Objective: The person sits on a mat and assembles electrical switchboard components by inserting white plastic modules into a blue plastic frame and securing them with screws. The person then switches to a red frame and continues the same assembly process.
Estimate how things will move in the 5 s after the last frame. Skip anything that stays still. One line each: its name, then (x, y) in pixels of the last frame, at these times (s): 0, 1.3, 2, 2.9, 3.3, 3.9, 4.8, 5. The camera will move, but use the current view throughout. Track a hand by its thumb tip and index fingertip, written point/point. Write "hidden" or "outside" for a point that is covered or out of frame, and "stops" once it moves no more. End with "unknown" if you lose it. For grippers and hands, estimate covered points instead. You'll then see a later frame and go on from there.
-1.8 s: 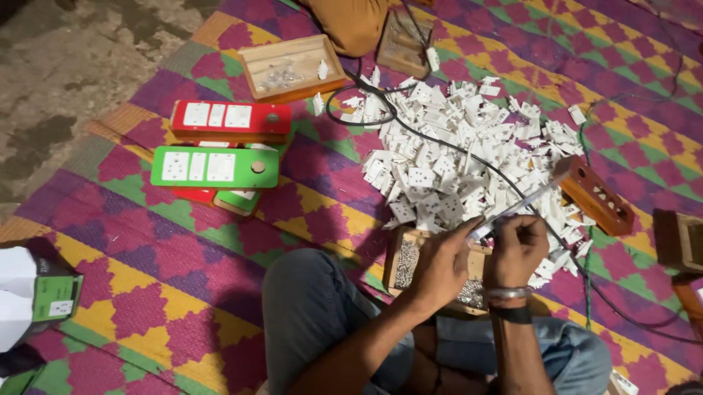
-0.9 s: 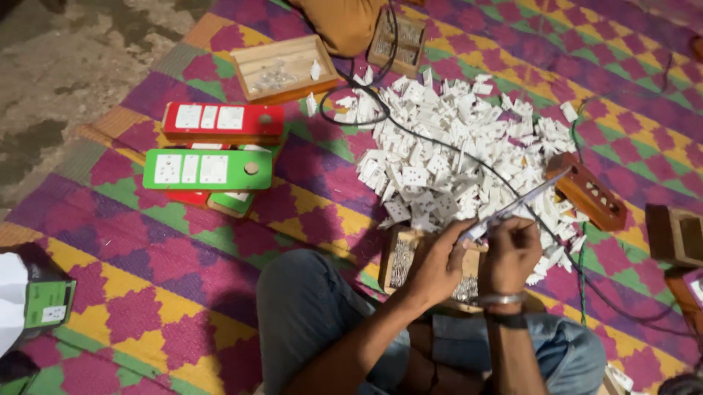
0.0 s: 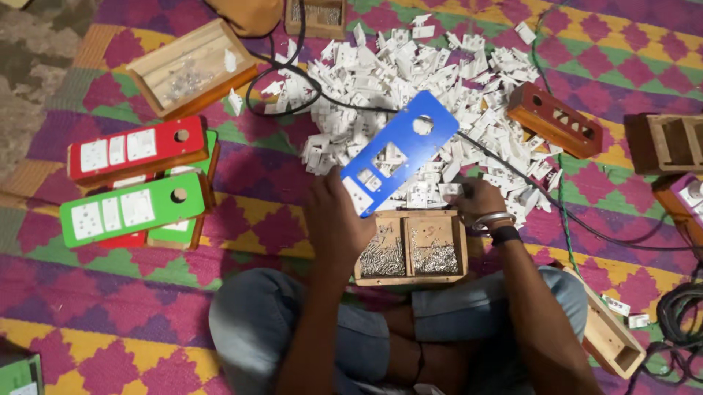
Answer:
blue plastic switchboard frame: (398, 154) (468, 133) (472, 83) (479, 96) (480, 99) (481, 92) (479, 114) (478, 116)
narrow white switch module: (451, 191) (460, 141) (454, 98) (467, 106) (473, 106) (472, 98) (474, 119) (475, 120)
left hand: (366, 209)/(335, 164) (431, 167)/(432, 120) (449, 132)/(426, 84) (453, 136)/(447, 83) (461, 143)/(450, 91) (460, 132)/(445, 83) (455, 152)/(453, 94) (454, 152)/(456, 95)
right hand: (438, 196)/(453, 181) (463, 147)/(469, 131) (485, 130)/(487, 134) (490, 128)/(485, 124) (478, 116)/(485, 122) (483, 119)/(486, 128) (485, 108)/(479, 104) (478, 112)/(474, 109)

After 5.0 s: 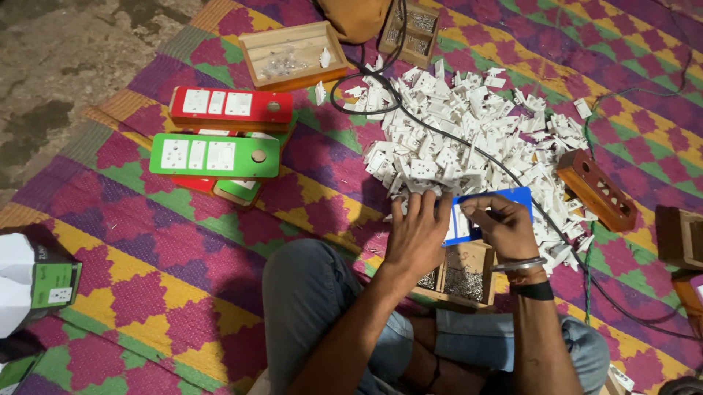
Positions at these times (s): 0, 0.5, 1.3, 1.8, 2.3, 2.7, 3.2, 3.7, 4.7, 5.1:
blue plastic switchboard frame: (465, 217) (465, 217) (497, 220) (467, 212) (425, 201) (431, 203) (445, 215) (448, 217) (443, 213) (442, 213)
narrow white switch module: (460, 221) (463, 220) (472, 229) (438, 223) (410, 218) (416, 220) (429, 230) stops
left hand: (435, 244)/(447, 192) (442, 243)/(449, 190) (462, 268)/(475, 236) (427, 255)/(434, 229) (377, 217)/(398, 217) (383, 218)/(403, 216) (397, 225)/(417, 219) (402, 230)/(419, 220) (393, 228)/(412, 220) (396, 228)/(412, 220)
right hand: (469, 211)/(466, 206) (473, 205)/(476, 207) (517, 209)/(520, 205) (482, 199)/(486, 199) (415, 296)/(423, 298) (417, 301)/(423, 297) (450, 250)/(460, 250) (447, 245)/(458, 249) (438, 237)/(444, 248) (435, 242)/(442, 241)

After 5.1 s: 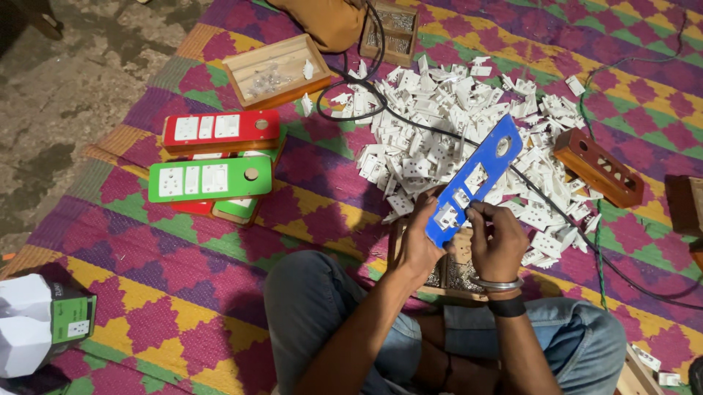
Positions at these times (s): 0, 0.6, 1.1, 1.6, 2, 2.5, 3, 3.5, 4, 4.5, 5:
blue plastic switchboard frame: (475, 180) (479, 182) (478, 182) (467, 181) (450, 181) (465, 186) (483, 199) (483, 201) (480, 197) (489, 203) (498, 204)
narrow white switch module: (461, 199) (466, 200) (462, 200) (456, 197) (440, 196) (453, 200) (467, 213) hidden hidden hidden hidden
left hand: (431, 200)/(444, 191) (433, 201)/(449, 193) (426, 200)/(449, 207) (416, 198)/(440, 199) (411, 199)/(433, 197) (427, 203)/(438, 193) (448, 211)/(457, 204) (449, 213)/(457, 206) (447, 213)/(457, 205) (451, 217)/(461, 211) (472, 249)/(472, 212)
right hand: (471, 209)/(477, 207) (474, 211)/(480, 207) (475, 206)/(485, 223) (490, 242)/(492, 205) (465, 256)/(457, 230) (456, 273)/(455, 266) (480, 210)/(478, 206) (480, 214)/(478, 210) (471, 216)/(477, 213) (489, 207)/(499, 207) (518, 206)/(515, 208)

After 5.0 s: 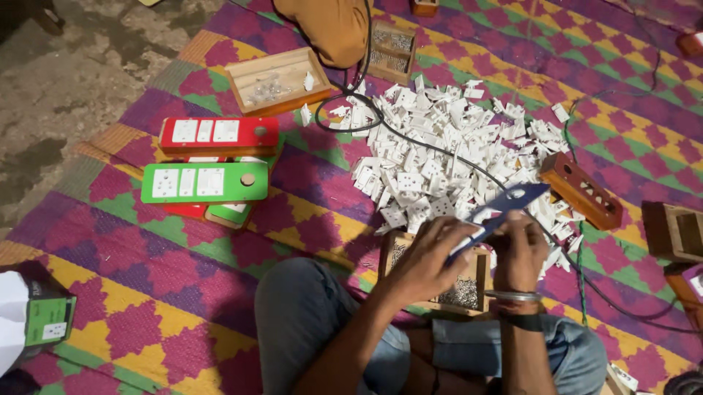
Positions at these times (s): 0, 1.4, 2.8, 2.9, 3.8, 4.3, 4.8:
blue plastic switchboard frame: (494, 216) (426, 211) (468, 254) (469, 254) (432, 225) (457, 244) (452, 244)
narrow white switch module: hidden (405, 225) (444, 260) (444, 258) (412, 235) (448, 244) (432, 249)
white plastic module: hidden (477, 212) (470, 254) (462, 251) (425, 228) (435, 236) (446, 244)
white rectangular module: hidden hidden hidden hidden (508, 258) (482, 247) (460, 241)
left hand: (469, 257)/(470, 223) (403, 249)/(390, 202) (429, 278)/(443, 228) (428, 276)/(443, 228) (406, 255)/(406, 207) (420, 266)/(429, 220) (418, 266)/(427, 220)
right hand: (512, 219)/(509, 221) (463, 212)/(481, 194) (464, 264)/(480, 259) (457, 258)/(471, 254) (502, 266)/(505, 262) (493, 264)/(490, 254) (464, 255)/(469, 242)

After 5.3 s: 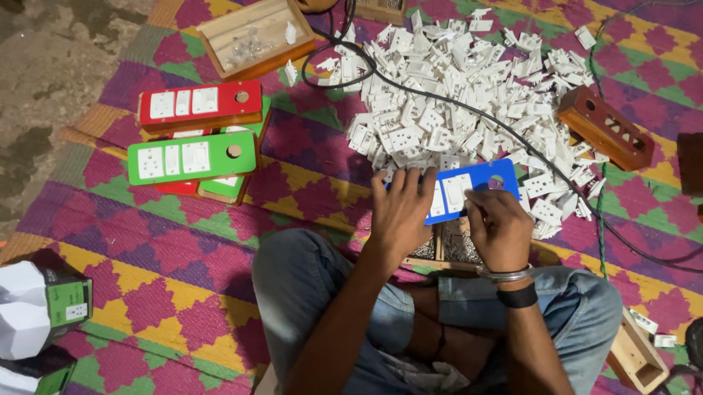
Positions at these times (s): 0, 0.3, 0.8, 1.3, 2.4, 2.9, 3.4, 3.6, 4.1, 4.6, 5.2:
blue plastic switchboard frame: (456, 192) (446, 172) (440, 173) (448, 186) (444, 180) (437, 173) (442, 175) (439, 177) (444, 178) stops
narrow white switch module: (436, 199) (422, 183) (419, 184) (430, 192) (429, 190) (419, 184) (425, 186) (423, 187) (430, 189) stops
white plastic module: (451, 194) (437, 175) (434, 176) (445, 186) (441, 182) (432, 176) (439, 178) (435, 179) (443, 180) stops
white rectangular module: (465, 189) (450, 169) (446, 170) (458, 181) (454, 175) (444, 169) (451, 171) (448, 173) (455, 174) stops
left hand: (423, 218)/(431, 170) (417, 204)/(411, 151) (410, 206)/(407, 154) (420, 217)/(423, 161) (421, 210)/(413, 161) (412, 203)/(403, 156) (416, 208)/(411, 160) (413, 208)/(409, 160) (416, 207)/(416, 158) (432, 211)/(415, 162) (425, 213)/(414, 161)
right hand: (470, 201)/(470, 189) (472, 212)/(470, 203) (420, 238)/(418, 231) (477, 198)/(473, 193) (466, 184)/(466, 195) (405, 238)/(410, 231) (442, 230)/(440, 226) (427, 233)/(427, 231) (458, 198)/(458, 191) (457, 192)/(462, 191) (463, 188)/(460, 191)

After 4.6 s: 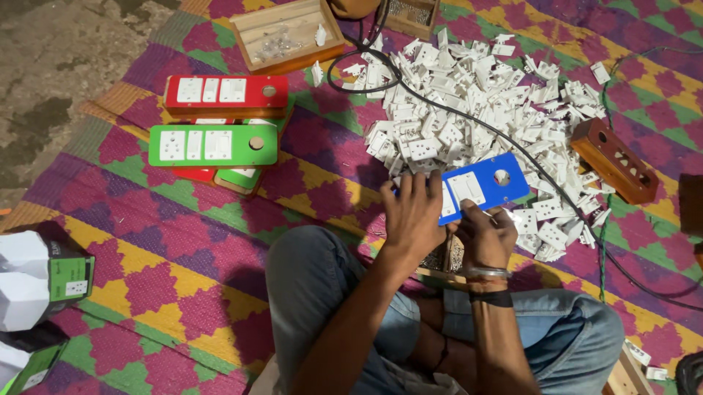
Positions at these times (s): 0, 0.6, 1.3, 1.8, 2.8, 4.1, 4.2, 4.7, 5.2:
blue plastic switchboard frame: (464, 192) (462, 191) (450, 181) (453, 188) (469, 205) (474, 212) (475, 211) (466, 210) (448, 183)
narrow white switch module: (447, 199) (445, 199) (435, 191) (438, 197) (455, 209) (460, 215) (461, 215) (452, 212) (429, 191)
white plastic module: (460, 192) (458, 193) (445, 183) (450, 189) (470, 205) (475, 212) (478, 211) (468, 210) (443, 184)
white rectangular module: (473, 188) (471, 187) (458, 179) (463, 185) (483, 203) (489, 210) (490, 211) (481, 208) (455, 179)
left hand: (444, 221)/(435, 171) (437, 222)/(432, 171) (425, 217)/(422, 165) (424, 219)/(424, 170) (436, 229)/(449, 180) (441, 231)/(455, 184) (438, 233)/(455, 186) (432, 230)/(450, 182) (417, 210)/(417, 162)
right hand: (470, 205)/(474, 205) (477, 202)/(473, 205) (435, 226)/(438, 220) (429, 245)/(429, 239) (505, 203)/(502, 199) (493, 199)/(490, 194) (492, 200)/(489, 195) (480, 194)/(482, 187) (417, 252)/(416, 244)

